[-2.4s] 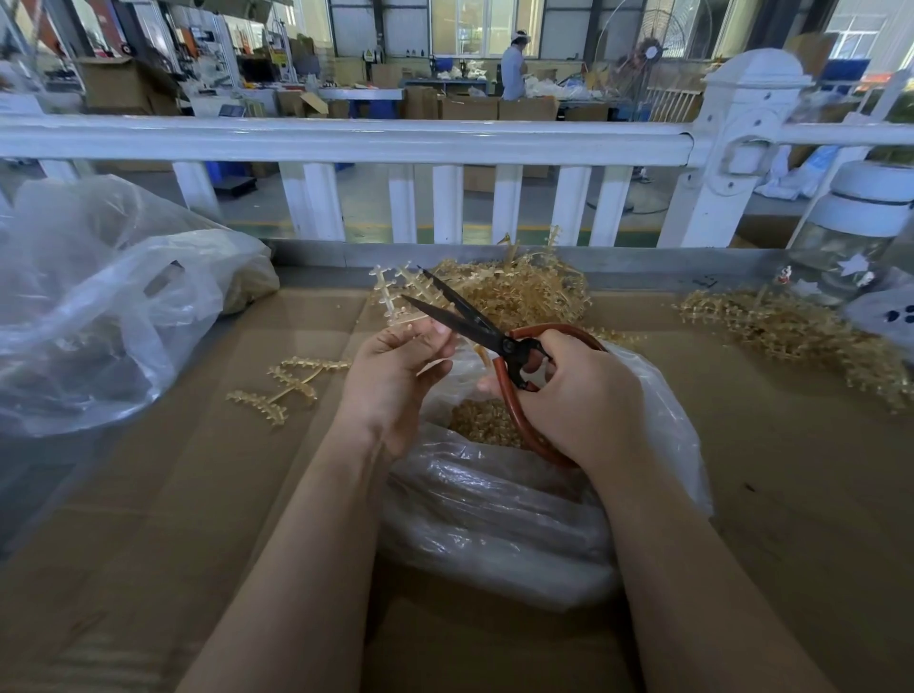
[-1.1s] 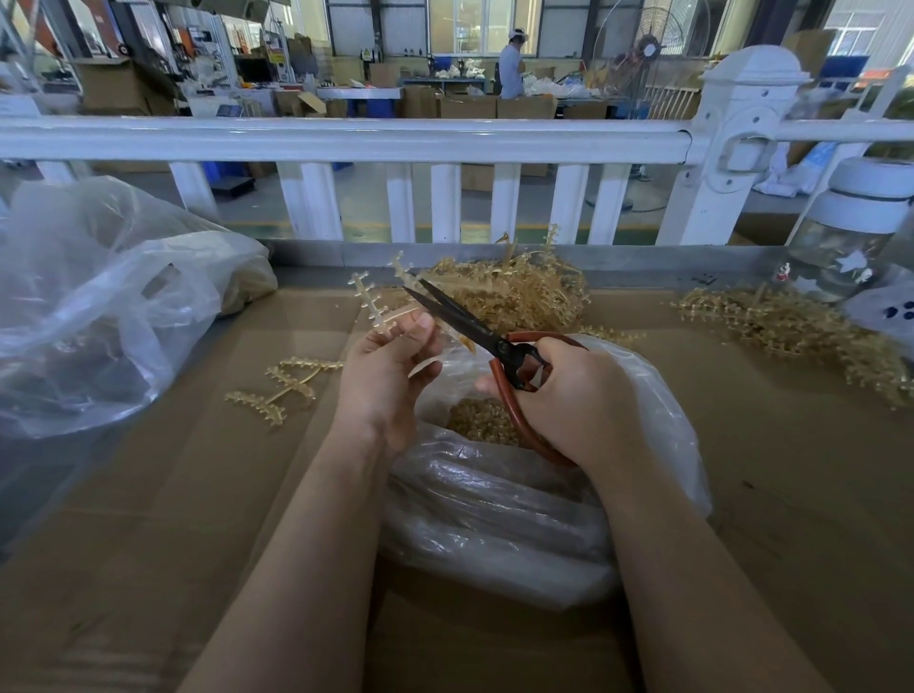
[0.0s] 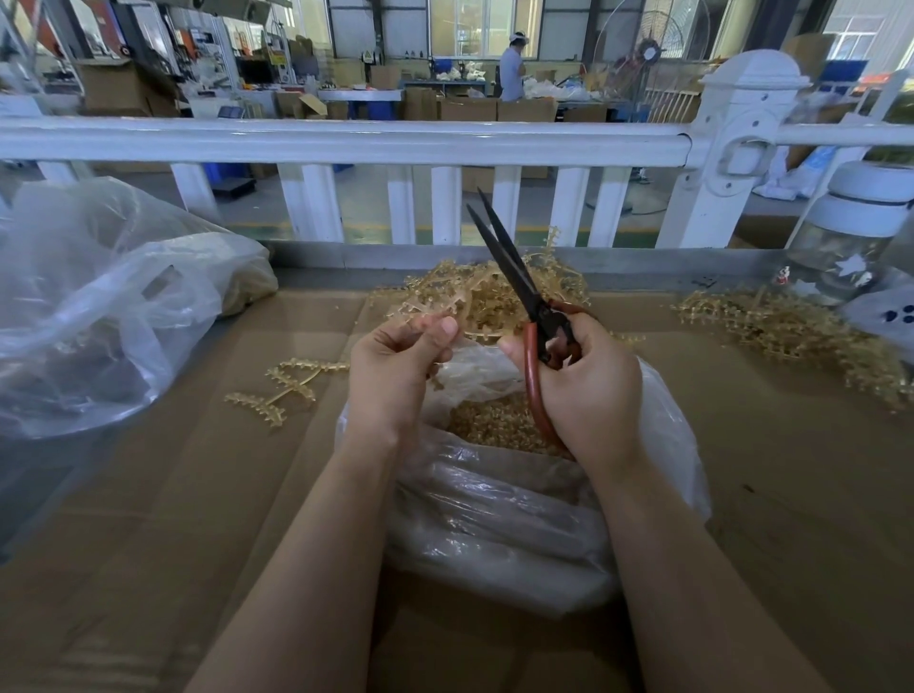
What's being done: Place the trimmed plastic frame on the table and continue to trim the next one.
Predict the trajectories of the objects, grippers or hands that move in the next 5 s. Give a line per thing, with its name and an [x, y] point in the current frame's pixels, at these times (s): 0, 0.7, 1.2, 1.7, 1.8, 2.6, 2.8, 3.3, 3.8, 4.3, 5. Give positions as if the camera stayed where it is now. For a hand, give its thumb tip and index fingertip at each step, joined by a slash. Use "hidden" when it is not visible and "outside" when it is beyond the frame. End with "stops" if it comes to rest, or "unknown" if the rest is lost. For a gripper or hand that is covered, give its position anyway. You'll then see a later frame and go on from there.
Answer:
red-handled scissors: [543, 317] [507, 349] [508, 350] [509, 349] [510, 348] [513, 351] [513, 348] [512, 348] [511, 348] [511, 348] [513, 335]
gold plastic frame: [454, 323] [436, 334] [437, 335] [438, 335] [438, 335] [443, 332] [445, 332] [445, 331] [445, 330] [444, 329] [466, 339]
left hand: [455, 325]/[451, 324] [439, 329]/[447, 328] [445, 328]/[449, 331] [451, 334]/[460, 331] [454, 335]/[465, 329] [442, 322]/[449, 319] [447, 319]/[455, 321] [441, 316]/[459, 323] [450, 314]/[470, 313] [446, 321]/[468, 312] [443, 321]/[461, 327]
right hand: [503, 334]/[531, 339] [470, 376]/[519, 370] [471, 374]/[517, 371] [474, 369]/[521, 369] [478, 368]/[525, 371] [478, 373]/[521, 370] [479, 366]/[521, 366] [478, 370]/[517, 366] [476, 369]/[510, 359] [475, 370]/[508, 361] [487, 364]/[496, 367]

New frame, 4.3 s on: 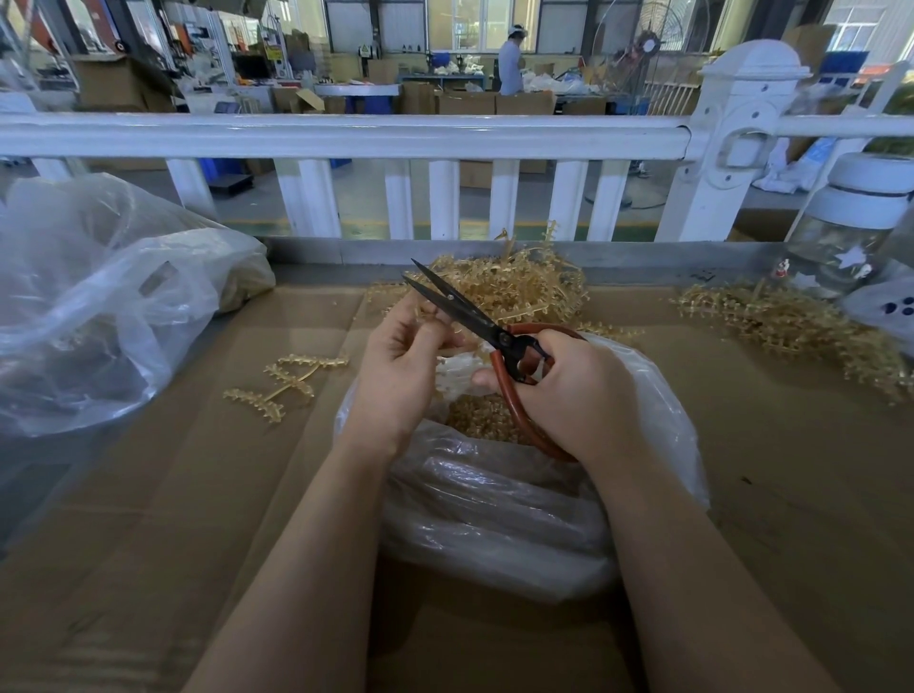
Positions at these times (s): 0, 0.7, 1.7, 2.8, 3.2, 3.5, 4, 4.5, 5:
red-handled scissors: [508, 343] [510, 330] [535, 311] [505, 336] [499, 346] stops
gold plastic frame: [441, 324] [463, 334] [470, 317] [407, 297] [401, 308] [398, 309] [409, 303] [425, 312] [427, 313]
left hand: [443, 316]/[465, 307] [440, 316]/[458, 322] [477, 342]/[495, 360] [443, 324]/[430, 311] [440, 330]/[426, 325] [436, 326]/[440, 327] [430, 319]/[433, 318] [434, 335]/[445, 334] [442, 336]/[447, 335]
right hand: [472, 365]/[506, 355] [484, 358]/[494, 362] [509, 331]/[518, 345] [469, 366]/[497, 355] [464, 378]/[501, 357] [467, 375]/[504, 361] [465, 378]/[502, 368] [469, 376]/[512, 366] [465, 378]/[511, 374]

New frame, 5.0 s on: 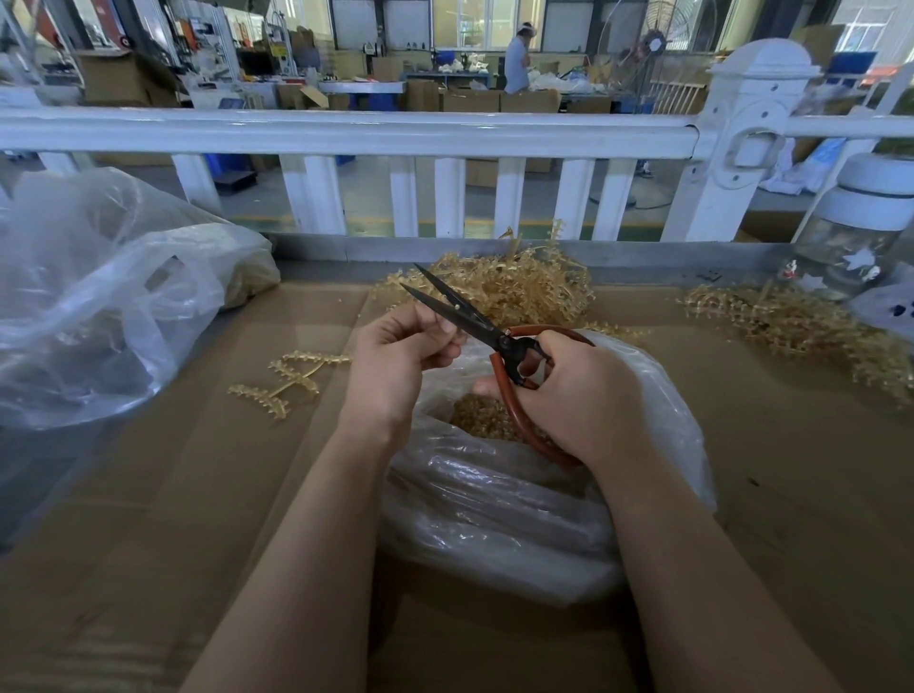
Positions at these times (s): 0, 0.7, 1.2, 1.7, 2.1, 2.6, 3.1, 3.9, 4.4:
red-handled scissors: [510, 346] [512, 345] [512, 344] [514, 323] [511, 323] [509, 326] [511, 336] stops
gold plastic frame: [434, 310] [445, 314] [448, 314] [463, 320] [457, 316] [452, 313] [447, 312] [449, 325] [453, 322]
left hand: [449, 334]/[454, 333] [450, 337]/[457, 337] [454, 334]/[452, 336] [483, 348]/[486, 345] [481, 328]/[474, 341] [471, 329]/[448, 339] [450, 315]/[456, 320] stops
right hand: [472, 376]/[518, 373] [476, 372]/[515, 360] [473, 378]/[516, 370] [477, 346]/[488, 359] [487, 349]/[496, 363] [487, 349]/[501, 361] [473, 365]/[513, 353] [472, 369]/[518, 361] [474, 370]/[518, 367]

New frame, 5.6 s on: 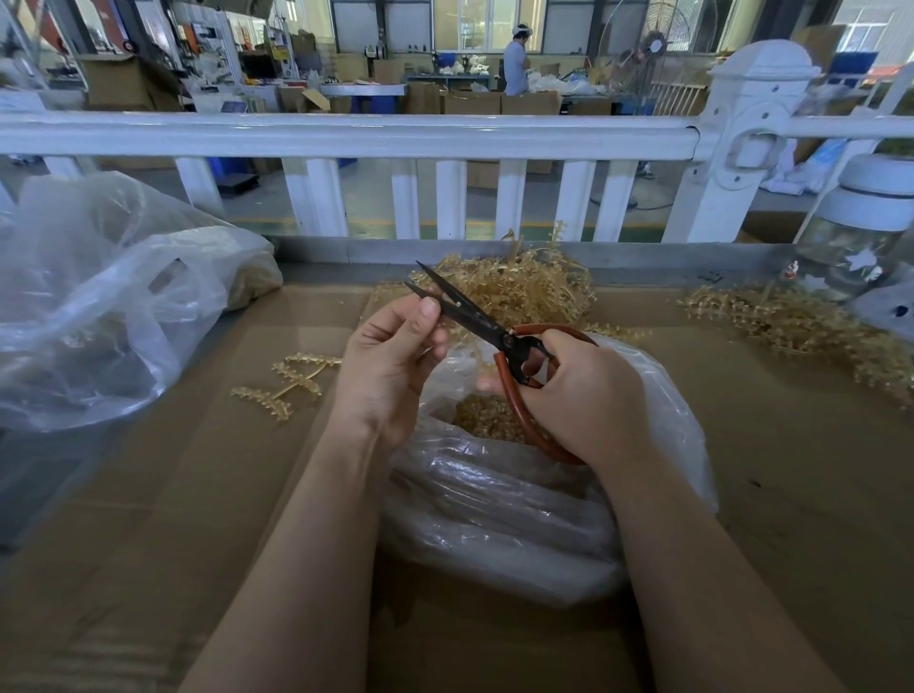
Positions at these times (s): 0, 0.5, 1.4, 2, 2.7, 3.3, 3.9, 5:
red-handled scissors: [513, 344] [514, 346] [514, 343] [512, 345] [513, 346] [511, 344] [540, 320] [558, 309]
gold plastic frame: [438, 320] [441, 322] [442, 322] [443, 321] [446, 325] [447, 325] [448, 333] [295, 323]
left hand: [438, 309]/[440, 308] [438, 316]/[443, 308] [447, 326]/[457, 325] [444, 324]/[453, 321] [446, 325]/[450, 324] [444, 316]/[447, 319] [387, 305]/[391, 300] [264, 326]/[266, 315]
right hand: [480, 370]/[515, 364] [479, 374]/[513, 359] [476, 372]/[518, 356] [479, 371]/[512, 359] [477, 370]/[509, 352] [474, 373]/[509, 357] [501, 333]/[528, 369] [525, 325]/[530, 357]

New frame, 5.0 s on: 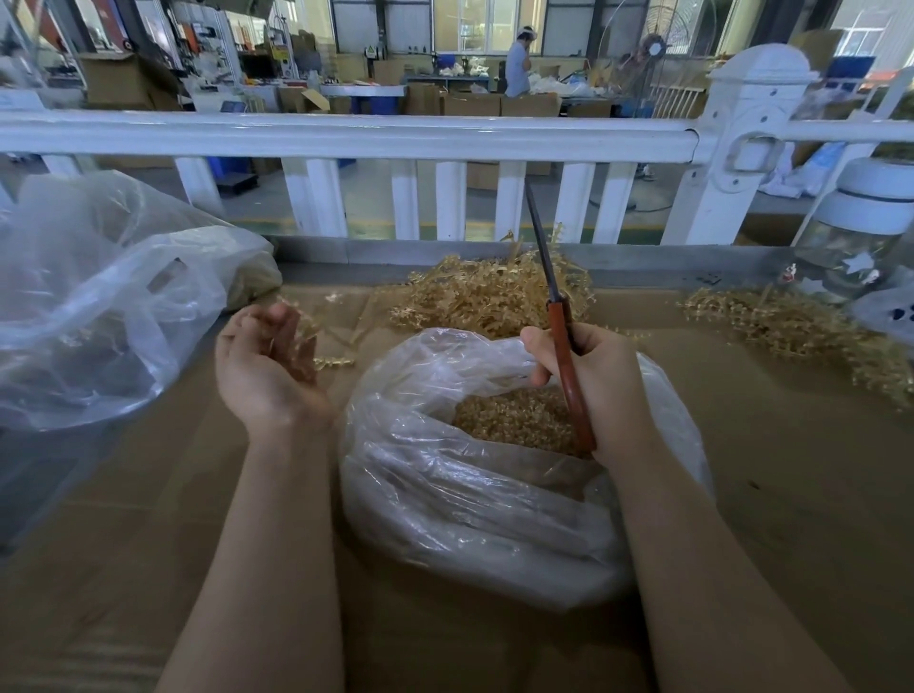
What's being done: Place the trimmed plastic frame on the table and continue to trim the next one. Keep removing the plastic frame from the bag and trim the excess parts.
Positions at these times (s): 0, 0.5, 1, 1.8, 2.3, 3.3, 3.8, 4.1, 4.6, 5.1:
red-handled scissors: [558, 310] [536, 323] [540, 324] [539, 325] [540, 324] [574, 297] [589, 293] [600, 292] stops
gold plastic frame: [296, 323] [298, 358] [297, 374] stops
gold plastic frame: hidden hidden hidden [454, 332] [416, 313] [504, 313] [502, 347] [507, 348] [502, 351] [478, 323]
left hand: [264, 325]/[266, 314] [267, 332]/[256, 319] [448, 360]/[463, 323] [460, 363]/[467, 350] [390, 327]/[391, 308] [474, 308]/[482, 275] [465, 333]/[499, 297] [459, 289]/[467, 302] [513, 330]/[493, 354] [492, 332]/[488, 293]
right hand: [525, 326]/[530, 358] [513, 337]/[526, 363] [520, 335]/[537, 366] [516, 336]/[540, 370] [518, 334]/[542, 374] [554, 302]/[525, 347] [549, 321]/[535, 330] [548, 316]/[542, 327] [548, 319]/[542, 320] [553, 304]/[541, 330]

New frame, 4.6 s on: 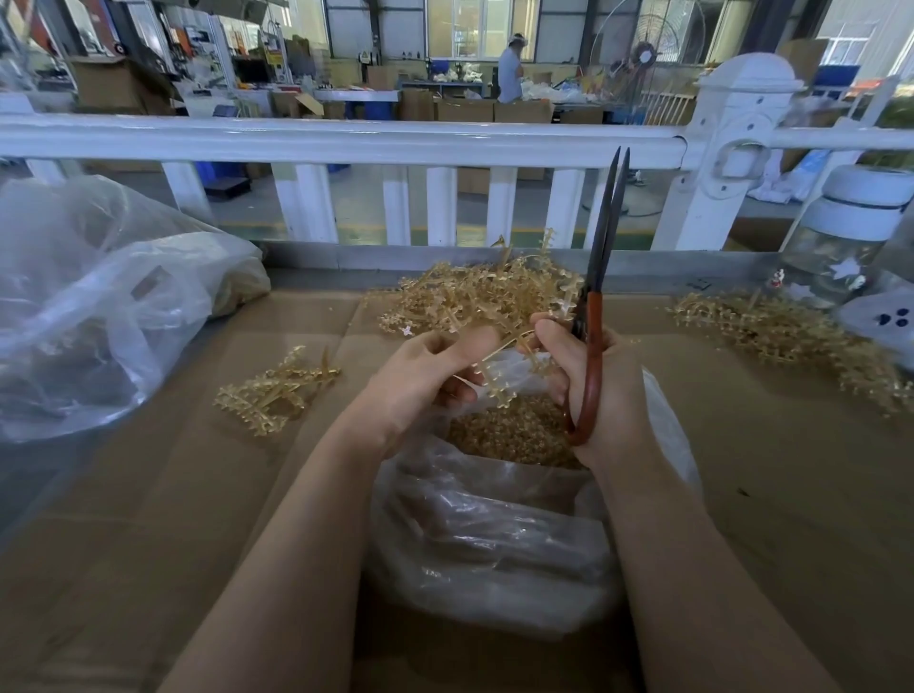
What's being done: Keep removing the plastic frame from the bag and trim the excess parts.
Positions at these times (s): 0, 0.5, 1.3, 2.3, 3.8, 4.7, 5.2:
red-handled scissors: [590, 296] [588, 298] [569, 294] [595, 289] [503, 347] stops
gold plastic frame: [491, 357] [467, 330] [456, 336] [480, 328] [413, 293] [410, 294] [424, 314]
left hand: [501, 337]/[483, 360] [481, 339]/[476, 299] [412, 294]/[469, 317] [501, 382]/[504, 367] [442, 314]/[448, 313] [435, 318]/[429, 317] [444, 328]/[447, 328]
right hand: [537, 325]/[532, 326] [542, 310]/[530, 336] [509, 344]/[518, 324] [531, 333]/[543, 318] [465, 381]/[511, 368] [465, 382]/[516, 368] [466, 380]/[520, 361]

